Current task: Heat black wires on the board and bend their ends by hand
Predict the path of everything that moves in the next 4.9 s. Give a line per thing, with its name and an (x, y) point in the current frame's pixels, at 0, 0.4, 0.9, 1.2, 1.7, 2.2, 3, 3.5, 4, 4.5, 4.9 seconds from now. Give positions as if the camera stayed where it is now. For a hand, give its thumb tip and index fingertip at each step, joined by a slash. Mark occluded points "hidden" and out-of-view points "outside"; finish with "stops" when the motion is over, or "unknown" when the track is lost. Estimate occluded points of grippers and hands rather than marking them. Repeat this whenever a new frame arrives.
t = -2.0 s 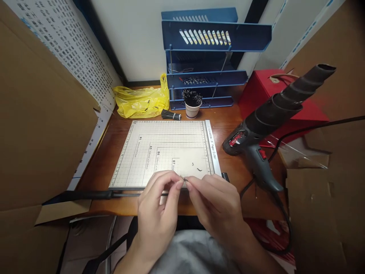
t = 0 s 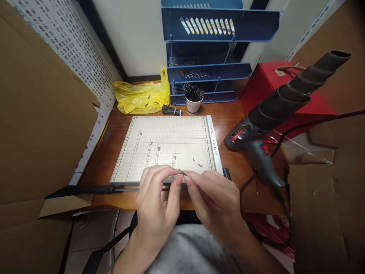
thin black wire: (184, 174) (186, 174) (185, 175) (185, 176) (184, 177) (186, 174) (176, 204) (171, 216) (169, 231) (163, 172) (172, 157)
left hand: (176, 177)/(179, 175) (176, 177)/(182, 177) (175, 178)/(180, 178) (174, 177)/(179, 178) (174, 180)/(180, 181) (178, 177)/(182, 175) (180, 182)/(183, 186) (184, 183)/(185, 189) (182, 187)/(183, 193) (182, 176)/(185, 177) (179, 179)/(185, 179)
right hand: (192, 178)/(182, 181) (192, 178)/(184, 182) (191, 179)/(184, 183) (190, 180)/(182, 181) (189, 181)/(183, 192) (191, 179)/(181, 175) (187, 184)/(179, 181) (186, 189)/(189, 190) (188, 191)/(189, 193) (186, 174)/(186, 182) (187, 178)/(184, 182)

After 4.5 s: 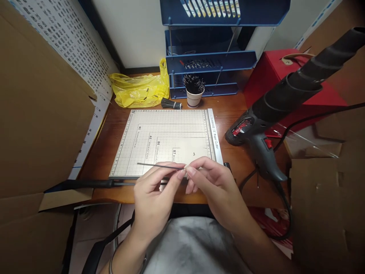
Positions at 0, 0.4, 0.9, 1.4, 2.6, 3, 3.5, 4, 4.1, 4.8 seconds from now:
thin black wire: (162, 166) (171, 151) (173, 151) (170, 154) (172, 153) (174, 152) (172, 157) (174, 154) (176, 155) (177, 157)
left hand: (181, 170)/(185, 171) (178, 174)/(185, 173) (177, 177)/(183, 179) (177, 176)/(183, 175) (178, 176)/(184, 178) (178, 180)/(184, 183) (177, 183)/(181, 195) (179, 181)/(186, 185) (178, 182)/(186, 186) (178, 181)/(181, 190)
right hand: (186, 168)/(186, 176) (187, 172)/(184, 177) (184, 177)/(184, 188) (188, 178)/(184, 187) (187, 176)/(181, 189) (188, 180)/(191, 196) (184, 183)/(182, 197) (183, 181)/(174, 193) (185, 180)/(177, 195) (182, 184)/(185, 198)

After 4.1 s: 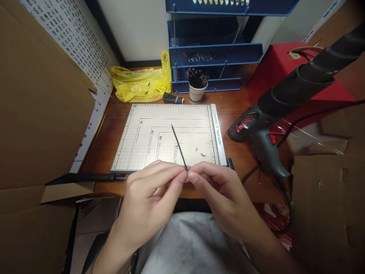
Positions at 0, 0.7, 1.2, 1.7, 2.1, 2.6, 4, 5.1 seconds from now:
thin black wire: (180, 148) (181, 150) (178, 153) (182, 149) (182, 157) (165, 153) stops
left hand: (182, 175)/(190, 180) (181, 174)/(185, 183) (183, 172)/(189, 178) (180, 172)/(188, 176) (180, 178)/(186, 184) (174, 173)/(178, 179) (177, 172)/(180, 187) (177, 171)/(180, 183)
right hand: (189, 174)/(182, 188) (186, 177)/(189, 191) (191, 172)/(193, 182) (186, 173)/(188, 187) (185, 179)/(194, 191) (184, 171)/(181, 178) (192, 171)/(185, 182) (189, 174)/(180, 168)

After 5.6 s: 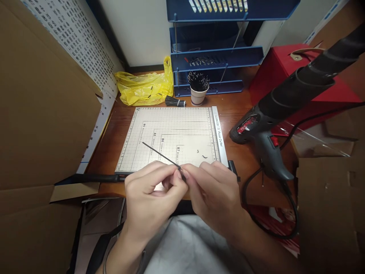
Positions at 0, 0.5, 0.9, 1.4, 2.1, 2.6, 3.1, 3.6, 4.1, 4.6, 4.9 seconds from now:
thin black wire: (163, 156) (163, 158) (167, 152) (172, 154) (166, 153) (166, 154) (176, 149) (173, 155) (175, 159) (182, 161) (187, 176)
left hand: (176, 173)/(180, 184) (179, 174)/(186, 167) (178, 170)/(188, 179) (178, 177)/(182, 185) (179, 171)/(182, 181) (179, 169)/(181, 182) (176, 164)/(180, 160) (177, 165)/(176, 175) (179, 168)/(184, 177) (163, 166)/(133, 133) (179, 179)/(187, 177)
right hand: (189, 172)/(183, 181) (189, 171)/(183, 184) (188, 171)/(182, 178) (190, 177)/(189, 192) (189, 168)/(181, 162) (190, 167)/(183, 175) (189, 164)/(181, 173) (182, 178)/(177, 179) (185, 183)/(179, 184) (195, 171)/(190, 179) (193, 172)/(191, 186)

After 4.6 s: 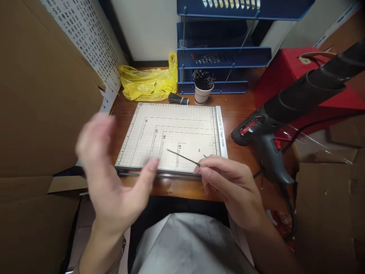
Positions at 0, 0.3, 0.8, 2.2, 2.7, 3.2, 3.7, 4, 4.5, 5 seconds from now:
thin black wire: (185, 158) (190, 173) (186, 169) (188, 176) (188, 182) (180, 171) (180, 173) (181, 169) (181, 172) (183, 166)
left hand: (165, 162)/(139, 126) (181, 176)/(190, 175) (177, 177)/(185, 175) (176, 183)/(188, 180) (175, 185)/(187, 184) (172, 176)/(181, 177) (174, 176)/(181, 169) (176, 175)/(184, 178) (169, 163)/(173, 177) (174, 169)/(176, 166)
right hand: (198, 169)/(193, 176) (197, 170)/(194, 184) (192, 168)/(188, 180) (191, 178)/(197, 195) (187, 186)/(196, 198) (187, 179)/(182, 171) (190, 176)/(187, 177) (191, 175)/(183, 174) (183, 178)/(179, 178) (187, 174)/(184, 181)

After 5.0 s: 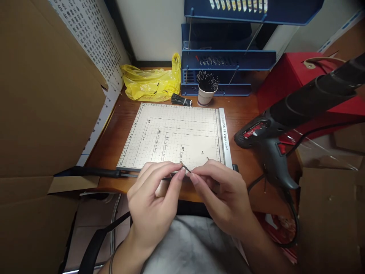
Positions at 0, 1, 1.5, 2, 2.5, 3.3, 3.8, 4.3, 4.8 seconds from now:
left hand: (178, 173)/(182, 170) (178, 173)/(187, 172) (182, 176)/(191, 177) (181, 177)/(190, 179) (183, 176)/(189, 176) (183, 164)/(188, 167) (184, 167)/(187, 166) (181, 171)/(189, 169) (183, 169)/(187, 168)
right hand: (192, 178)/(189, 185) (198, 179)/(190, 177) (198, 181)/(193, 173) (198, 180)/(191, 175) (199, 175)/(190, 177) (189, 175)/(178, 178) (195, 172)/(186, 167) (198, 173)/(189, 169) (199, 175)/(189, 168)

